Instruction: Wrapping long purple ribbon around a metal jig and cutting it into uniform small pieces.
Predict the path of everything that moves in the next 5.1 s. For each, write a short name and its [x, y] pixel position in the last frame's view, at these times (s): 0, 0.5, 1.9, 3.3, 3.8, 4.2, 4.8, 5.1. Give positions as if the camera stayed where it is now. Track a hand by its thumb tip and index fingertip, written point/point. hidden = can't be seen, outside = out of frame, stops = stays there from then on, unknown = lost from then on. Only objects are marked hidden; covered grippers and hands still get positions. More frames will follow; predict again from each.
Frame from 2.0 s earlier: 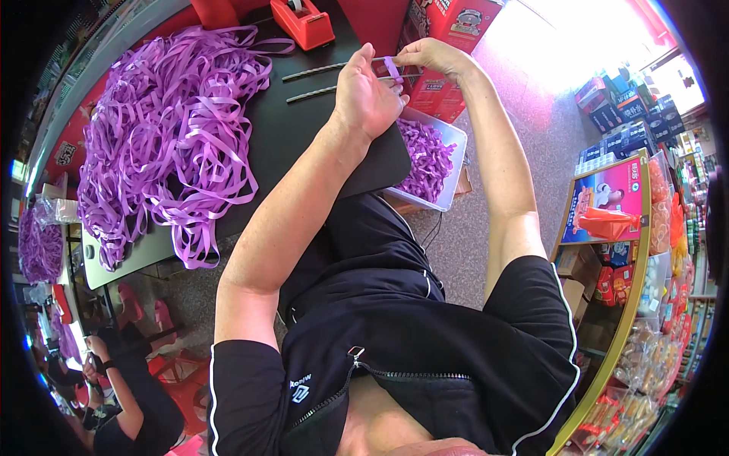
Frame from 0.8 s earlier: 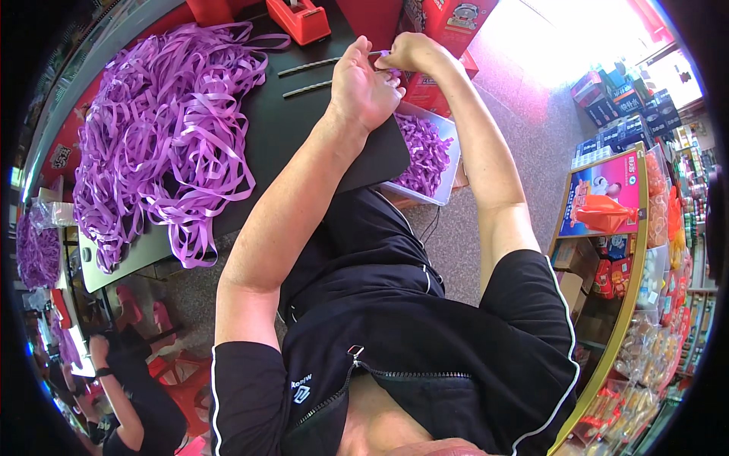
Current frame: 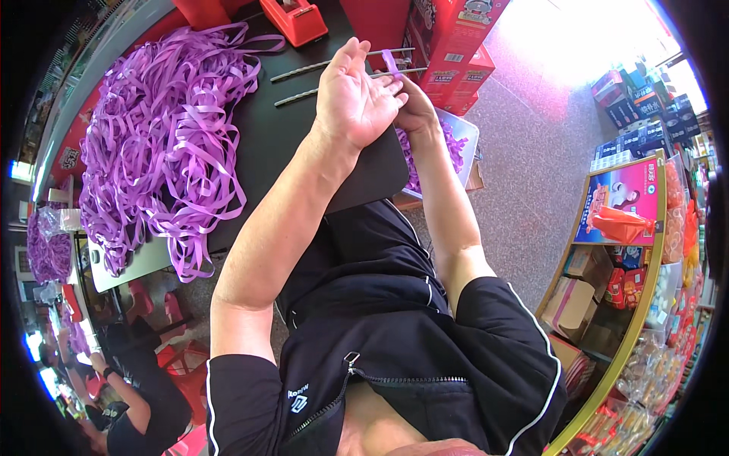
right hand: [397, 70]/[376, 75] [405, 67]/[386, 66] [415, 53]/[412, 59] [400, 57]/[412, 56] [396, 56]/[403, 57] [401, 60]/[405, 62] [395, 53]/[408, 65] [378, 50]/[386, 62]

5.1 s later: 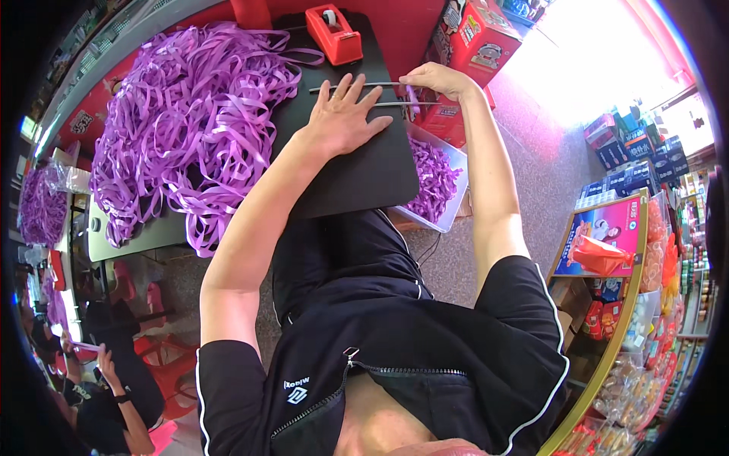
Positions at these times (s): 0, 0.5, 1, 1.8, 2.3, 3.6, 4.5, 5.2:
purple ribbon: [412, 99] [421, 96] [419, 96] [415, 100] [417, 100] [429, 104] [436, 125] hidden
right hand: [401, 80]/[405, 91] [430, 72]/[427, 83] [422, 93]/[419, 100] [421, 69]/[418, 80] [418, 80]/[412, 87] [426, 84]/[419, 84] [438, 131]/[439, 130] [352, 112]/[341, 104]

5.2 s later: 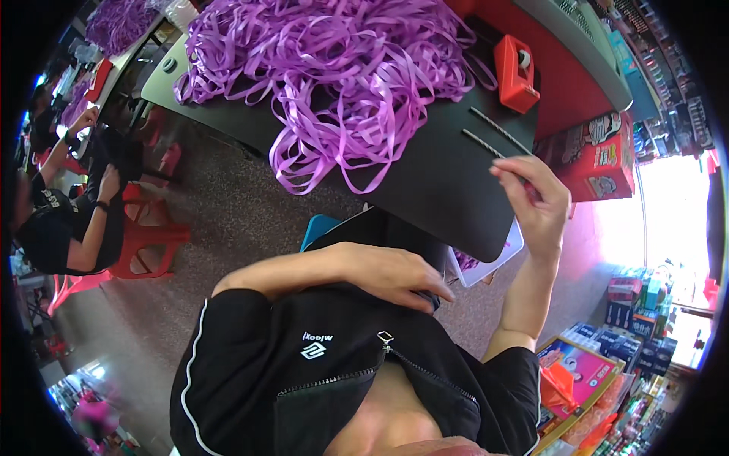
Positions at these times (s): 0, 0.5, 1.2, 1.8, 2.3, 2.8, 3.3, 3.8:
purple ribbon: hidden hidden [466, 97] [569, 130] [586, 138] [593, 199] [497, 138] [503, 143]
left hand: [428, 308]/[447, 297] [373, 243]/[385, 237] [376, 260]/[386, 252] [370, 172]/[383, 127] [420, 115]/[448, 104] outside [510, 88]/[518, 54] outside
right hand: [509, 171]/[507, 158] [377, 83]/[385, 72] [515, 88]/[504, 78] [666, 136]/[662, 112] [685, 167]/[681, 139] [657, 160]/[648, 138] [538, 78]/[521, 62] [560, 101]/[552, 85]

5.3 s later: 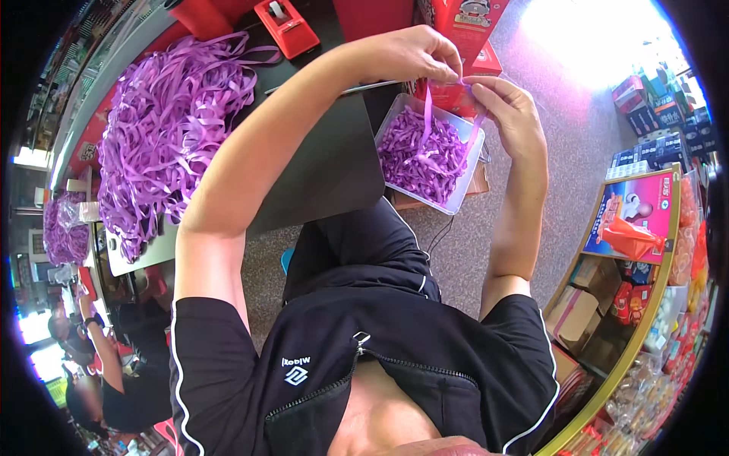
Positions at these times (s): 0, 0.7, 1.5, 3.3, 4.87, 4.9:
purple ribbon: [439, 105] [387, 65] [381, 82] [385, 102] [381, 112] [382, 111]
left hand: [456, 80]/[455, 79] [369, 46]/[370, 41] [376, 62]/[371, 59] stops
right hand: [476, 85]/[465, 79] [394, 69]/[396, 68] [402, 68]/[395, 65] [394, 145]/[396, 144] [392, 165]/[390, 162] [393, 167]/[391, 165]

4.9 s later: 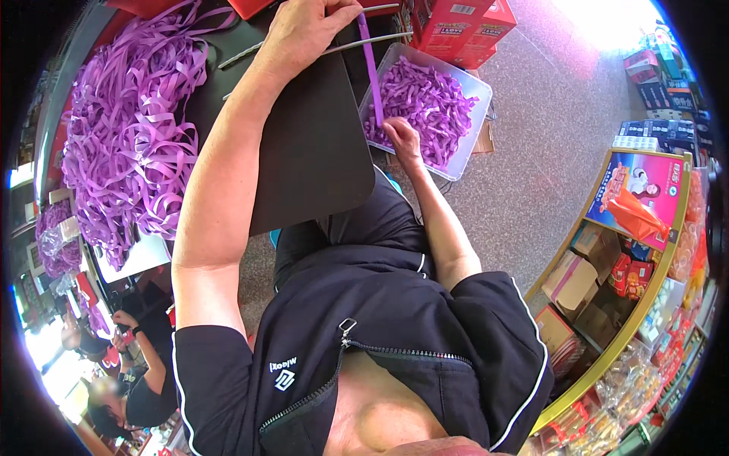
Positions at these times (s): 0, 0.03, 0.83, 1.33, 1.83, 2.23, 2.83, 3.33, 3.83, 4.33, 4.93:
purple ribbon: [371, 68] [372, 67] [411, 127] [354, 29] outside [377, 8] [393, 32] [395, 71] [368, 26] [377, 7] [389, 26]
left hand: [360, 6]/[353, 6] [361, 5]/[354, 6] [370, 3]/[368, 1] [374, 4]/[376, 4] [352, 20]/[365, 11] [349, 23]/[360, 14] [352, 19]/[365, 6] [355, 14]/[368, 3] [354, 16]/[367, 4] [353, 19]/[361, 5] [354, 18]/[367, 4]
right hand: [386, 125]/[384, 121] [388, 128]/[386, 125] [446, 257]/[437, 244] [595, 41]/[540, 1] outside outside [402, 99]/[394, 98] [431, 144]/[417, 149] [423, 18]/[385, 19] outside [400, 49]/[388, 52]

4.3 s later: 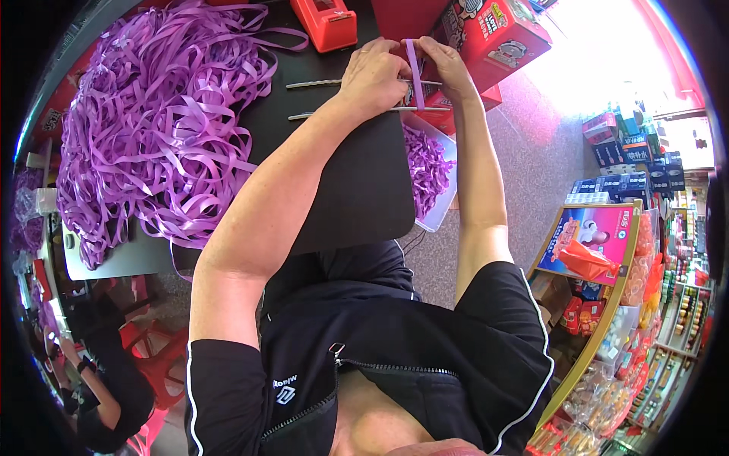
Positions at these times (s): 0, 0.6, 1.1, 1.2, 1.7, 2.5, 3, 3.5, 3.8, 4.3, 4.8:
purple ribbon: [416, 78] [422, 96] [419, 95] [417, 98] [418, 101] [419, 102] [421, 103] [417, 104] [415, 106] [416, 109] [418, 101]
small piece of clear tape: hidden hidden hidden hidden hidden hidden outside [350, 13] [355, 14] [354, 12] [428, 53]
left hand: [400, 83]/[407, 72] [400, 83]/[412, 73] [402, 78]/[409, 66] [405, 74]/[409, 60] [434, 71]/[440, 100] [402, 68]/[429, 71] [401, 68]/[422, 73] [401, 66]/[435, 63] [401, 67]/[435, 63] [399, 65]/[437, 61] [405, 71]/[427, 70]
right hand: [423, 41]/[408, 42] [425, 116]/[410, 115] [442, 104]/[422, 118] [441, 102]/[421, 116] [445, 94]/[421, 111] outside/[358, 3] outside/[365, 1] [359, 18]/[361, 28] [361, 21]/[363, 29] [358, 20]/[360, 27] [440, 53]/[427, 63]

